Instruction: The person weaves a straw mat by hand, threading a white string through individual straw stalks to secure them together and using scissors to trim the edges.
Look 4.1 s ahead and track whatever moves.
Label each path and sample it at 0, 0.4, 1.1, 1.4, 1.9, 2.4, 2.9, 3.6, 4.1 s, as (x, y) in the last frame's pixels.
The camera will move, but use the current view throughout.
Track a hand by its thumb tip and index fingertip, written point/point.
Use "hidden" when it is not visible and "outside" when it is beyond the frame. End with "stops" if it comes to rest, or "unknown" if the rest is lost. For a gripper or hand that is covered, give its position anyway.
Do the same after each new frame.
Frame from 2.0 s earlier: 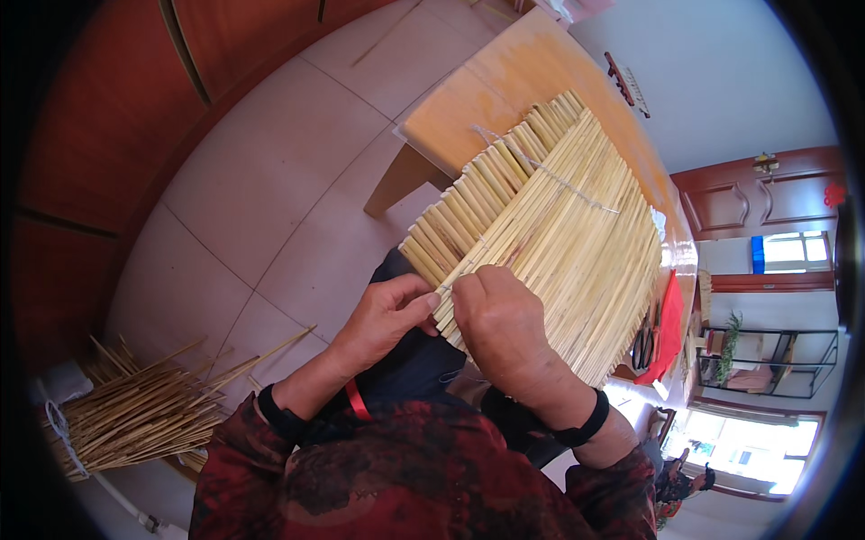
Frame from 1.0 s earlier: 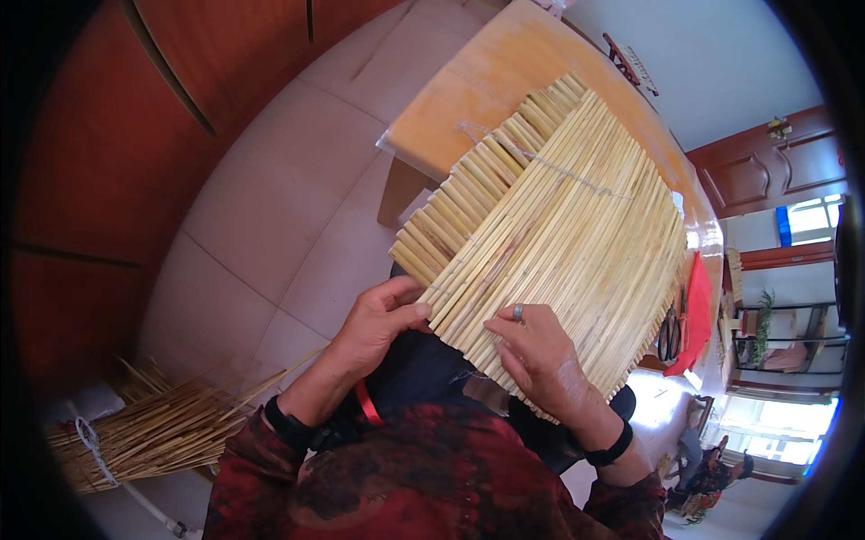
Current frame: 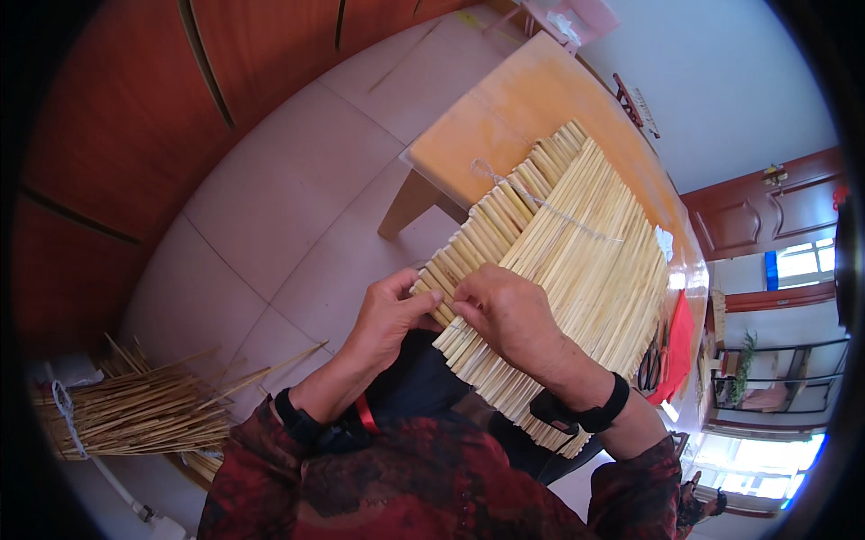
woven straw mat: (568, 270) (555, 261) (543, 258) (539, 259) (532, 259) (532, 263) (539, 272) (538, 284) (558, 321)
white string with needle: hidden hidden hidden (481, 301) (435, 351) (426, 347) (422, 350) (438, 358) (467, 386)
left hand: (437, 290)/(443, 287) (436, 297)/(446, 288) (406, 295)/(431, 291) (424, 307)/(436, 304) (415, 309)/(429, 294) (419, 290)/(424, 277) (411, 282)/(416, 276) (378, 287)/(378, 277) (423, 281)/(457, 269)
right hand: (460, 306)/(467, 302) (455, 306)/(465, 301) (448, 302)/(458, 294) (441, 300)/(452, 292) (435, 294)/(447, 288) (433, 296)/(439, 285) (412, 313)/(421, 285) (464, 392)/(472, 333) (487, 468)/(495, 428)

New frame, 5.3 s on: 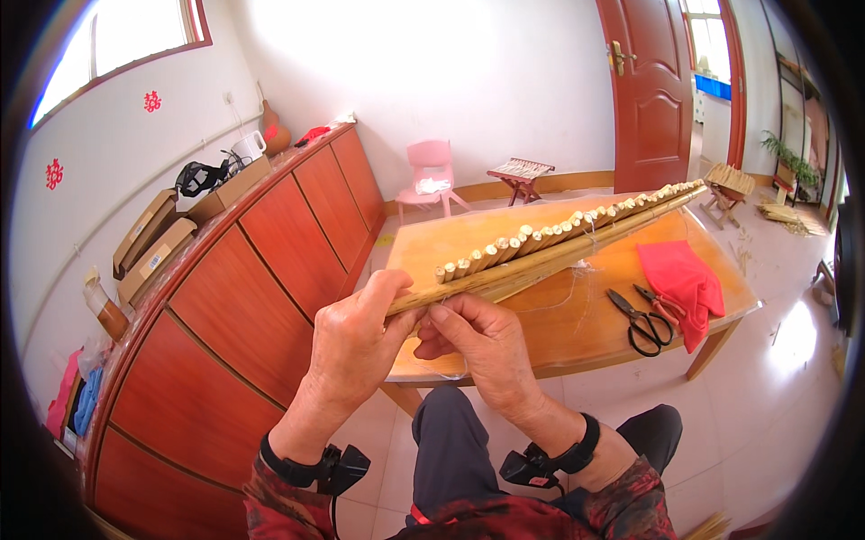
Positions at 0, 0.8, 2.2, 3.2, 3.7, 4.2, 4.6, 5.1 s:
woven straw mat: (547, 250) (541, 226) (511, 199) (502, 203) (511, 194) (511, 193) (514, 196) (520, 190)
white string with needle: (541, 305) (460, 330) (457, 295) (458, 291) (463, 286) (463, 288) stops
left hand: (417, 308)/(402, 284) (420, 283)/(401, 260) (427, 245)/(404, 231) (423, 247)/(401, 233) (428, 245)/(405, 230) stops
right hand: (438, 309)/(422, 324) (462, 277)/(465, 261) (483, 242)/(470, 219) (499, 227)/(501, 209) (490, 240)/(477, 215) (495, 236)/(481, 212) (498, 230)/(494, 211) (495, 234)/(490, 218)

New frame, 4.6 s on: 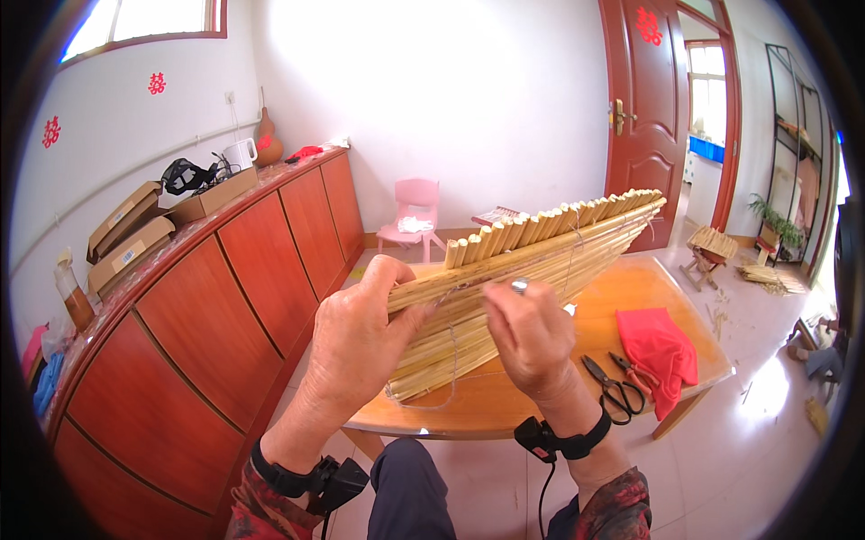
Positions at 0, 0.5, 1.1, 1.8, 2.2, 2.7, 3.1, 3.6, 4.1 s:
woven straw mat: (514, 267) (522, 262) (514, 268) (522, 278) (515, 282) (519, 287) (522, 292) (526, 323) (494, 371)
white string with needle: (454, 358) (453, 362) (457, 367) (463, 377) (460, 371) (459, 373) (466, 366) (469, 376) (517, 448)
left hand: (422, 307)/(401, 285) (423, 307)/(401, 288) (427, 307)/(400, 290) (428, 316)/(409, 295) (425, 318)/(404, 295) (423, 324)/(406, 306) (423, 333)/(409, 316) (390, 361)/(380, 347) (365, 408)/(365, 389)
right hand: (492, 301)/(494, 284) (488, 305)/(487, 289) (465, 303)/(479, 300) (476, 306)/(470, 312) (532, 329)/(515, 338) (465, 336)/(457, 345) (474, 347)/(467, 356) (480, 427)/(477, 435) (517, 482)/(508, 473)

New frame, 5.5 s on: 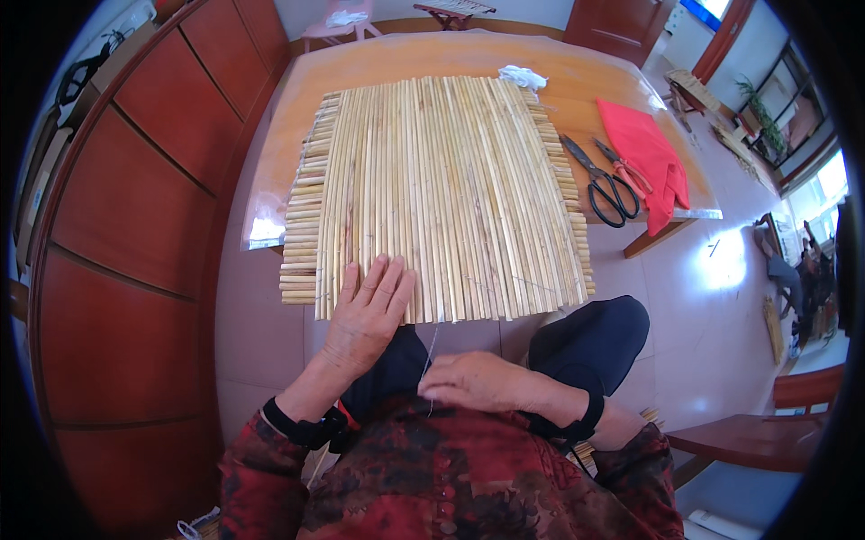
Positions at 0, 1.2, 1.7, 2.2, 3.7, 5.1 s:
woven straw mat: (432, 189) (434, 171) stops
white string with needle: (430, 354) (470, 272) hidden hidden hidden hidden
left hand: (393, 309)/(409, 274) (390, 300)/(403, 267) (378, 297)/(393, 271) (395, 300)/(404, 277) unknown
right hand: (432, 400)/(426, 394) (478, 276)/(487, 274) (446, 292)/(451, 273) (439, 278)/(446, 280) (432, 307)/(439, 306) (428, 349)/(422, 350)

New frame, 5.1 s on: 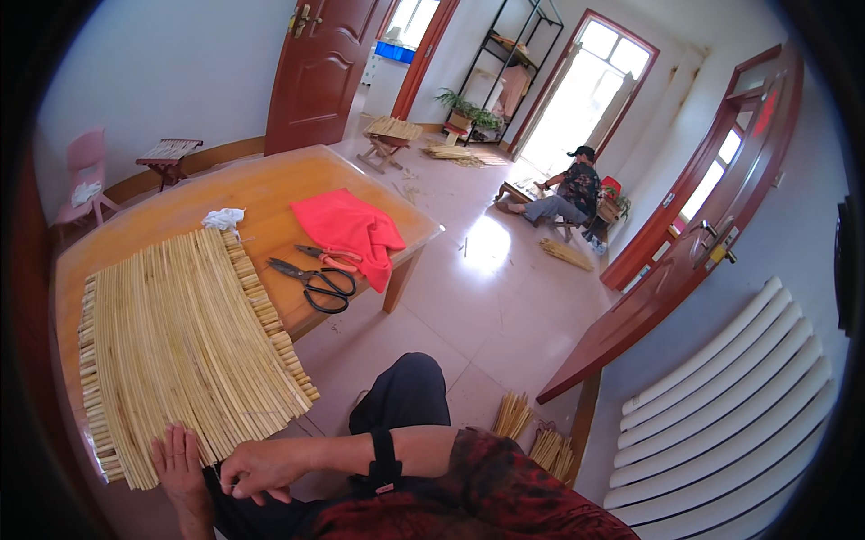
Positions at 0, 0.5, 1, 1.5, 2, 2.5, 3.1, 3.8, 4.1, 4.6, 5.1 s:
woven straw mat: (182, 340) (182, 340) (182, 340) (182, 340) (182, 340) (182, 340) (182, 340) (182, 340) (182, 340) (182, 340) (166, 351)
left hand: (191, 457)/(183, 435) (173, 453)/(167, 428) (257, 539)/(257, 528) outside (262, 488)/(261, 479) (285, 293)/(278, 298) (437, 190)/(430, 197) (469, 372)/(453, 389) (439, 494)/(439, 489) outside (182, 477)/(212, 488)
right hand: (240, 496)/(241, 500) (364, 481)/(336, 467) (416, 416)/(414, 408) (425, 433)/(421, 424) (494, 404)/(480, 401) (532, 291)/(521, 292) (537, 257)/(528, 261) (547, 306)/(534, 313) (560, 309)/(558, 323) (474, 389)/(481, 404) (312, 444)/(309, 449)

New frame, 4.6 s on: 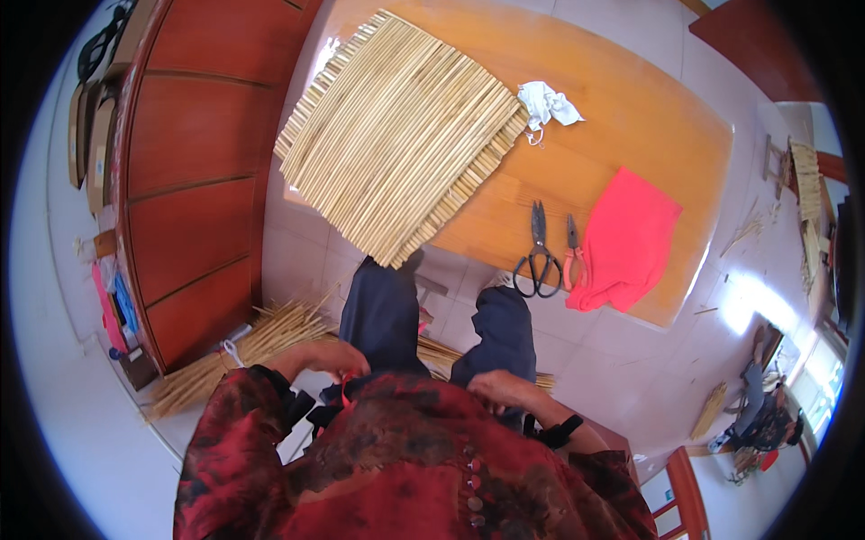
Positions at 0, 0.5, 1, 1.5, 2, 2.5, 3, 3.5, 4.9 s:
woven straw mat: (399, 135) (390, 148) (386, 166) (385, 135) stops
white string with needle: hidden hidden hidden (373, 252) (381, 244) (390, 266) (381, 271) (364, 268) (350, 320)
left hand: (357, 361)/(362, 364) (333, 233)/(349, 237) (346, 228)/(365, 223) (366, 232)/(386, 232) (375, 242)/(387, 221) (380, 242)/(390, 222) (382, 242)/(392, 221) (378, 242)/(389, 222) (371, 232)/(384, 223)
right hand: (470, 388)/(469, 388) (413, 290)/(419, 277) (398, 284)/(401, 283) (377, 274)/(380, 265) (386, 244)/(392, 243) (391, 244)/(396, 242) (376, 248)/(385, 252) (363, 282)/(367, 277) (340, 369)/(331, 362)

